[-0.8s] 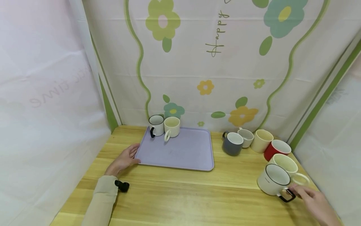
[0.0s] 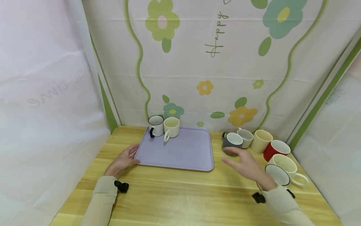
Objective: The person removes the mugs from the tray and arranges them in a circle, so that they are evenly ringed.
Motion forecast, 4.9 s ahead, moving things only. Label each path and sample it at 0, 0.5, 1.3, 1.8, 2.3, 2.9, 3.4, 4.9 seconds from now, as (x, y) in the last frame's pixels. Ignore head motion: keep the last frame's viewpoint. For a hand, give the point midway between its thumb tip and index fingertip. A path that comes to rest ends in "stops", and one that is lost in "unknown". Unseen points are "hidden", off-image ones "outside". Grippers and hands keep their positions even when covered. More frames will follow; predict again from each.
cream mug with loop handle: (171, 127) (171, 127) (171, 127) (170, 135) (176, 144) (210, 161) (243, 169) (250, 172)
right hand: (223, 155) (175, 143) (164, 137) (170, 142) (181, 151) (218, 170) (244, 183) (248, 184)

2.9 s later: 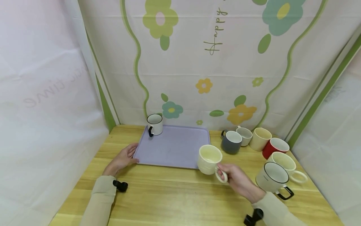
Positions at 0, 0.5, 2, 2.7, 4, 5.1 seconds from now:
cream mug with loop handle: (209, 159) (242, 167) (250, 171) stops
small white mug with black rim and handle: (155, 124) (155, 124) (155, 124) (155, 124) (155, 124) (169, 143)
right hand: (218, 169) (244, 182) (247, 182) (234, 163) (148, 134) (164, 151)

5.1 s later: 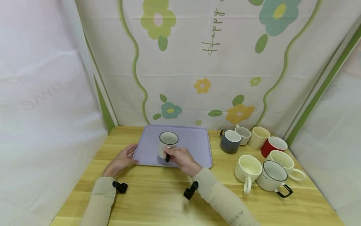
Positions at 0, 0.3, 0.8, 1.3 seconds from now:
small white mug with black rim and handle: (168, 144) (193, 146) (223, 151) (231, 154)
right hand: (163, 151) (185, 153) (212, 156) (219, 158)

